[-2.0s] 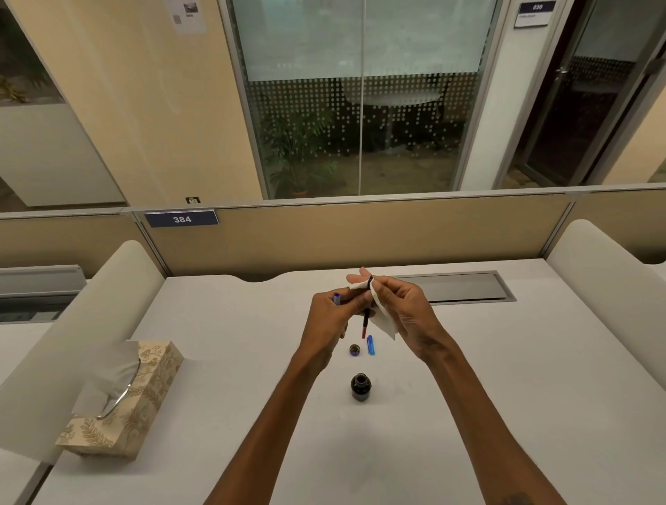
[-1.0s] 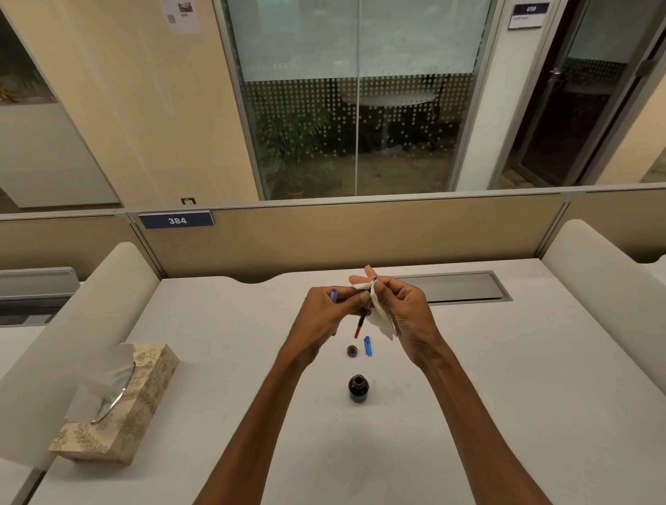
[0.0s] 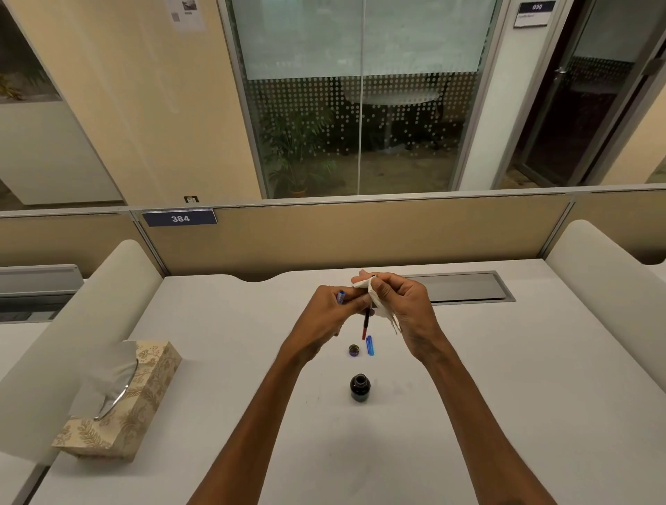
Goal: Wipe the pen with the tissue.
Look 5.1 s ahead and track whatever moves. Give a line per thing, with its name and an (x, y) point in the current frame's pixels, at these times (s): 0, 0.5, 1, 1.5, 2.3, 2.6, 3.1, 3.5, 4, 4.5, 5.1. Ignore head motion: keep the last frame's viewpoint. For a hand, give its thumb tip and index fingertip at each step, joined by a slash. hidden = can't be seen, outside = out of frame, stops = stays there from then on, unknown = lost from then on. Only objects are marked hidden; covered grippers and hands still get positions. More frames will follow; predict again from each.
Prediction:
white tissue: (380, 302) (381, 298) (373, 313) (367, 317) (373, 302) (375, 295) (378, 302) (391, 292) (386, 294) (380, 297) (360, 296)
blue fountain pen (nib section with ink converter): (367, 310) (362, 306) (356, 302) (352, 299) (349, 299) (347, 298) (339, 289) (366, 306) (366, 303) (370, 304) (358, 312)
silver-blue pen barrel: (340, 298) (332, 298) (326, 297) (323, 294) (317, 294) (315, 293) (306, 291) (338, 301) (338, 300) (344, 298) (329, 298)
left hand: (367, 293)/(370, 297) (369, 297)/(362, 292) (364, 289)/(359, 282) (356, 286)/(356, 280) (350, 284)/(351, 282) (347, 283)/(347, 280) (340, 277)/(343, 275) (373, 293)/(372, 290) (369, 291)/(367, 287) (371, 292)/(369, 285) (357, 298)/(348, 295)
right hand: (374, 282)/(362, 281) (387, 272)/(383, 269) (368, 285)/(376, 262) (370, 292)/(366, 279) (367, 288)/(379, 267) (384, 289)/(382, 273) (388, 287)/(380, 287) (379, 288)/(387, 273) (398, 278)/(376, 279) (384, 282)/(378, 272) (365, 280)/(365, 274)

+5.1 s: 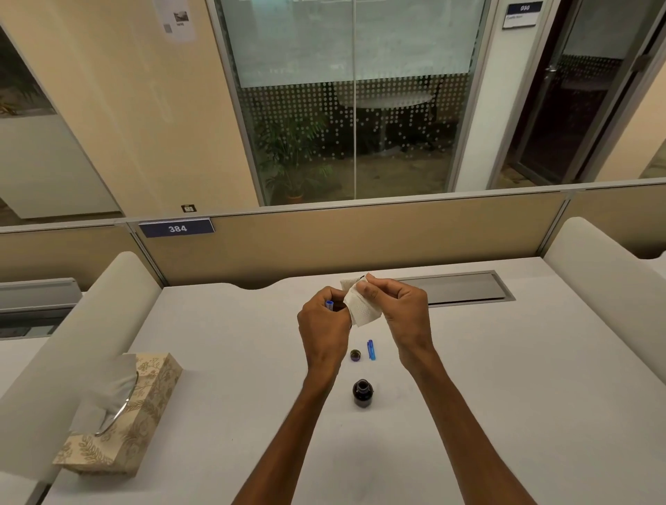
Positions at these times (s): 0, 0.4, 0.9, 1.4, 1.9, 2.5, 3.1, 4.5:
white tissue: (360, 302) (361, 303) (366, 303) (374, 301) (353, 316) (331, 302) (315, 301) (331, 308)
blue fountain pen (nib section with ink converter): (359, 318) (351, 324) (348, 333) (348, 307) (354, 299) (329, 286) (308, 280) (330, 280)
silver-blue pen barrel: (329, 305) (328, 315) (327, 314) (315, 311) (342, 330) (327, 319) (352, 314) (358, 289)
left hand: (357, 304)/(348, 301) (350, 307)/(349, 303) (358, 313)/(351, 309) (342, 294)/(349, 294) (343, 291)/(358, 283) (316, 281)/(327, 270) (296, 278)/(304, 269) (327, 282)/(329, 277)
right hand: (364, 286)/(364, 280) (369, 291)/(363, 284) (374, 287)/(372, 281) (383, 292)/(387, 279) (363, 302)/(359, 297) (349, 317)/(349, 312) (372, 320)/(367, 316) (380, 296)/(377, 291)

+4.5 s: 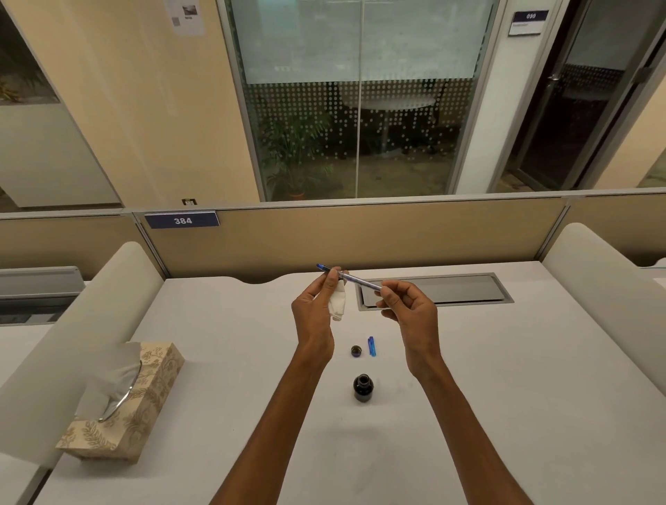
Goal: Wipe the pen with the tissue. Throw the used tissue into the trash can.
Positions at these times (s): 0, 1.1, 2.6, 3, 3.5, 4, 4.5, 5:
white tissue: (337, 301) (348, 311) (344, 313) (350, 316) (352, 326) (346, 347) (339, 365) (341, 362)
blue fountain pen (nib section with ink converter): (337, 274) (347, 286) (343, 287) (348, 288) (353, 298) (383, 332) (380, 382) (379, 385)
silver-blue pen barrel: (364, 283) (377, 295) (371, 296) (374, 297) (368, 311) (389, 352) (385, 397) (384, 400)
left hand: (334, 275)/(336, 271) (344, 286)/(350, 284) (341, 292)/(349, 284) (347, 293)/(356, 287) (351, 302)/(357, 298) (343, 328)/(347, 327) (335, 358)/(338, 342) (338, 357)/(332, 345)
right hand: (386, 291)/(383, 286) (398, 285)/(386, 298) (383, 299)/(382, 298) (394, 297)/(390, 307) (376, 318)/(376, 311) (389, 354)/(388, 354) (386, 402)/(384, 404) (384, 403)/(386, 406)

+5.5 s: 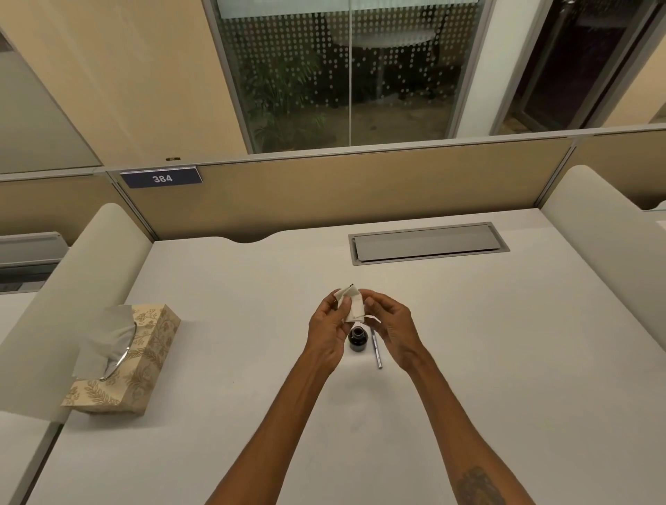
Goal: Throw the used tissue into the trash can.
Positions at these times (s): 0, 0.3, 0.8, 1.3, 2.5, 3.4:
white tissue: (352, 304) (358, 295) (376, 305) (377, 313) outside outside
left hand: (349, 301)/(347, 292) (358, 301)/(357, 293) (369, 299)/(373, 296) (375, 311)/(372, 302) outside/(215, 504) outside
right hand: (366, 301)/(359, 293) (367, 294)/(362, 279) (386, 294)/(379, 291) (389, 309)/(376, 301) outside outside

